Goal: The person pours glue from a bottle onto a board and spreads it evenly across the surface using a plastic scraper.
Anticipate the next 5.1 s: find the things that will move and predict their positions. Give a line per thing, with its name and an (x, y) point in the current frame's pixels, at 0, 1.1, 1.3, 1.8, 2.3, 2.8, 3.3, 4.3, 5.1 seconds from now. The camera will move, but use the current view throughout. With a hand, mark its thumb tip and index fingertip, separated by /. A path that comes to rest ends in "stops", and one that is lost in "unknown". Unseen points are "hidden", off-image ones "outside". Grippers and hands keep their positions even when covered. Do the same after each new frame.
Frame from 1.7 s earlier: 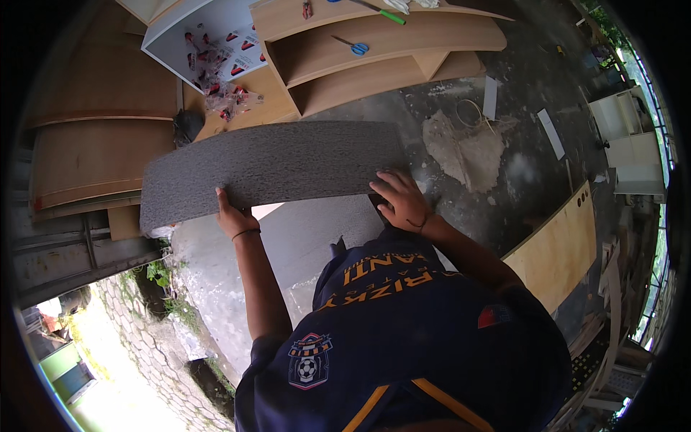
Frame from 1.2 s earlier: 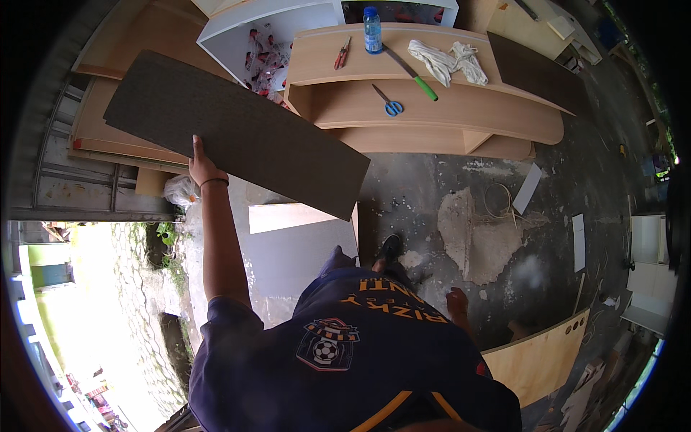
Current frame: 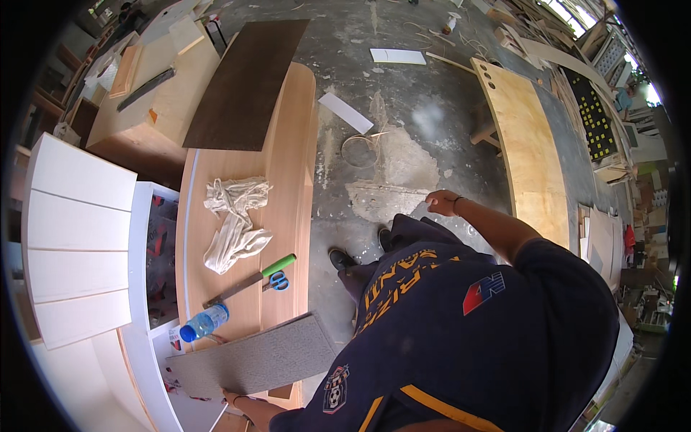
narrow gray laminate strip: (254, 357) hidden hidden hidden hidden hidden hidden (267, 362) (267, 362)
white plastic scraper: (453, 15) (453, 15) (453, 15) (453, 15) (453, 15) (453, 15) (456, 19) outside (492, 28)
left hand: (216, 384)/(223, 380) (323, 129)/(321, 137) (356, 77)/(351, 86) (412, 41)/(404, 44) (425, 13)/(415, 15) (427, 4)/(420, 4) outside (437, 16)/(442, 24) (476, 39)/(483, 60)
right hand: (429, 210)/(428, 203) (466, 117)/(465, 117) (469, 90)/(468, 88) (464, 120)/(462, 123) (470, 44)/(469, 47) (449, 38)/(451, 42) (453, 32)/(451, 31) (447, 2)/(451, 8) (468, 45)/(473, 58)

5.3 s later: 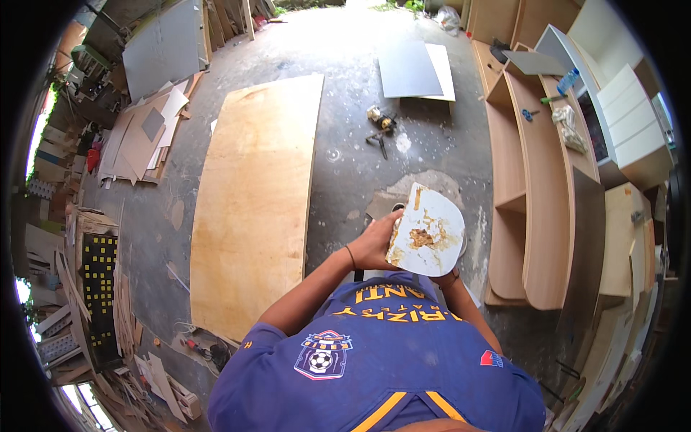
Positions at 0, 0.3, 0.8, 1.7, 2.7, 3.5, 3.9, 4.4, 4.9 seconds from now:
white plastic scraper: (428, 231) (392, 87) outside outside (360, 14) (360, 16) (363, 14) (371, 10) outside
wrapped amber glue bottle: hidden hidden hidden (341, 26) (402, 11) (414, 12) (418, 10) outside outside
left hand: (402, 262)/(404, 214) (388, 158)/(379, 137) (331, 86)/(330, 82) outside (395, 2)/(404, 4) (408, 6)/(419, 10) (412, 3)/(424, 7) outside outside
right hand: (415, 256)/(419, 231) (400, 157)/(392, 139) (335, 47)/(330, 41) outside (345, 34)/(344, 46) (345, 40)/(342, 53) (348, 39)/(347, 52) (360, 38)/(360, 50) (408, 8)/(414, 12)

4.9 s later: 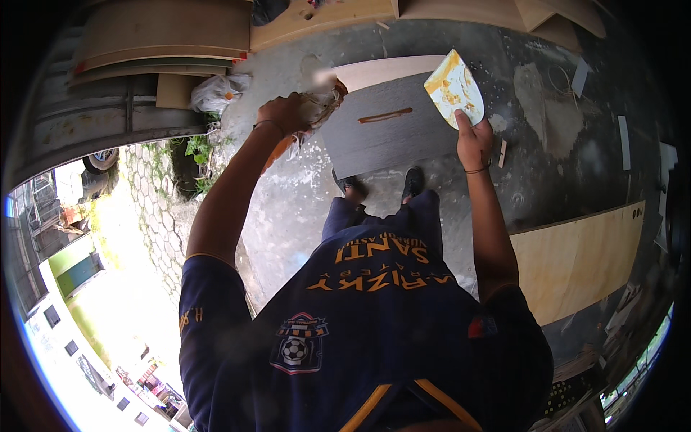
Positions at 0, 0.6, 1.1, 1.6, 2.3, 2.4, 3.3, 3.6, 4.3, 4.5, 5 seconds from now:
large gray laminate sheet: (389, 124) (389, 124) (389, 124) (389, 124) (387, 127) (387, 126) (385, 118) (382, 105) (378, 102) stops
white plastic scraper: (455, 91) (377, 98) (401, 118) (390, 99) (401, 98) (401, 101) (404, 114) (405, 105) (389, 99) (370, 94) (310, 73)
wrapped amber glue bottle: (308, 114) (280, 101) (286, 145) (286, 157) stops
left hand: (310, 131)/(299, 102) (295, 117)/(271, 90) (291, 146)/(273, 151) (291, 157)/(272, 164) (327, 154)/(327, 156) (326, 152)/(328, 154) (326, 128)/(320, 128) (323, 113)/(318, 113) (325, 109)/(325, 116) (326, 110)/(327, 117) (336, 110)/(328, 117)
right hand: (458, 112)/(458, 101) (390, 107)/(387, 98) (408, 117)/(411, 104) (398, 109)/(398, 94) (409, 100)/(411, 96) (409, 100)/(410, 97) (412, 112)/(413, 108) (412, 103)/(411, 96) (393, 93)/(387, 88) (374, 87)/(367, 84) (313, 67)/(305, 62)

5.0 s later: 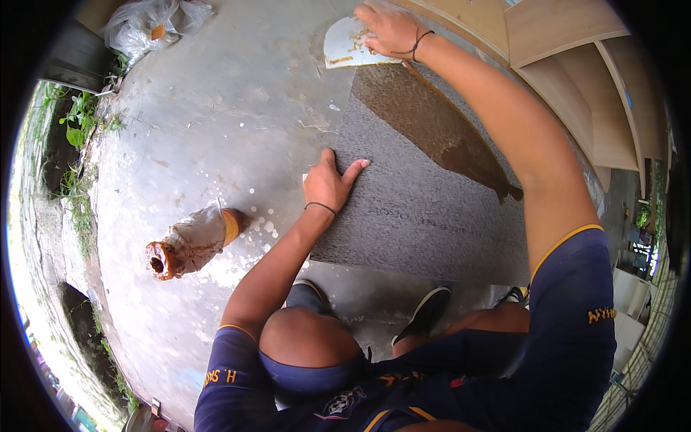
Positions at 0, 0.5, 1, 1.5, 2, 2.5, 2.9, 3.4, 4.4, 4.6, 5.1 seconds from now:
large gray laminate sheet: (421, 173) (431, 176) (441, 181) (441, 183) (454, 190) (474, 194) stops
white plastic scraper: (354, 44) (443, 127) (469, 148) (498, 120) (508, 76) (530, 99) (526, 153) (538, 191) (533, 204) (539, 191) (524, 221)
left hand: (365, 163)/(332, 169) (363, 163)/(331, 170) (356, 161)/(323, 171) (357, 159)/(324, 168) (352, 152)/(321, 162) (335, 151)/(304, 161) (327, 151)/(301, 166) stops
right hand: (371, 36)/(362, 13) (455, 120)/(455, 94) (477, 142)/(483, 119) (513, 128)/(522, 109) (521, 85)/(528, 72) (536, 100)/(541, 88) (536, 158)/(542, 142) (547, 190)/(557, 175) (538, 211)/(551, 204) (545, 195)/(557, 192) (539, 221)/(551, 218)

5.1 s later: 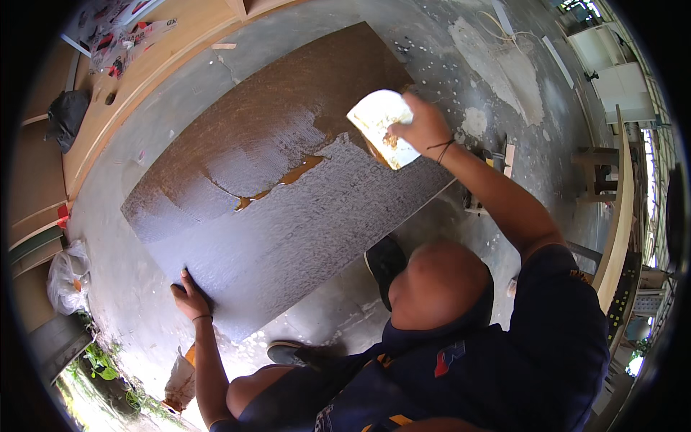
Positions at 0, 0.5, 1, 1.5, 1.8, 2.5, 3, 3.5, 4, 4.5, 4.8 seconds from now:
large gray laminate sheet: (292, 178) (287, 175) (287, 174) (292, 174) (299, 181) (296, 180) (287, 203) (278, 196) (291, 191) (283, 197) (295, 193)
white plastic scraper: (384, 127) (390, 142) (413, 137) (449, 140) (443, 146) (507, 184) (423, 115) (409, 165) (366, 105) (393, 174) (447, 238)
left hand: (182, 270)/(186, 290) (181, 269)/(184, 288) (182, 267)/(181, 282) (183, 266)/(178, 276) (181, 266)/(172, 272) (183, 268)/(174, 272) (184, 267)/(173, 266) stops
right hand: (399, 109)/(412, 88) (405, 134)/(419, 111) (427, 133)/(444, 116) (453, 138)/(470, 129) (446, 144)/(464, 136) (511, 187)/(518, 185) (441, 111)/(438, 103) (421, 176)/(422, 161) (392, 108)/(383, 98) (427, 178)/(396, 171) (470, 235)/(445, 231)

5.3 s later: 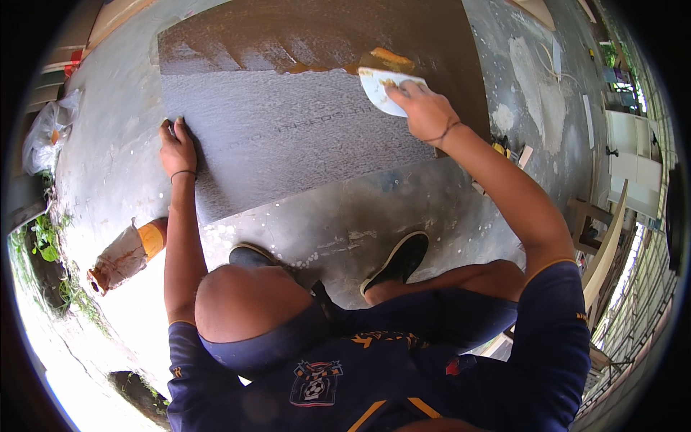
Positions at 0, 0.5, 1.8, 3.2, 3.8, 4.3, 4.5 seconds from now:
large gray laminate sheet: (318, 95) (317, 97) (314, 100) (289, 93) (282, 84) (290, 82) (279, 84)
white plastic scraper: (389, 91) (413, 126) (289, 50) (281, 44) (142, 80) (142, 142) (189, 91)
left hand: (180, 117)/(168, 120) (183, 119)/(179, 129) (189, 111)/(185, 122) (193, 122)/(195, 133) (210, 169)/(212, 183) (211, 167)/(216, 178) (209, 168)/(212, 183)
right hand: (418, 98)/(394, 83) (438, 142)/(411, 123) (324, 62)/(296, 48) (279, 50)/(288, 40) (160, 88)/(160, 76) (156, 153)/(157, 139) (211, 111)/(201, 91)

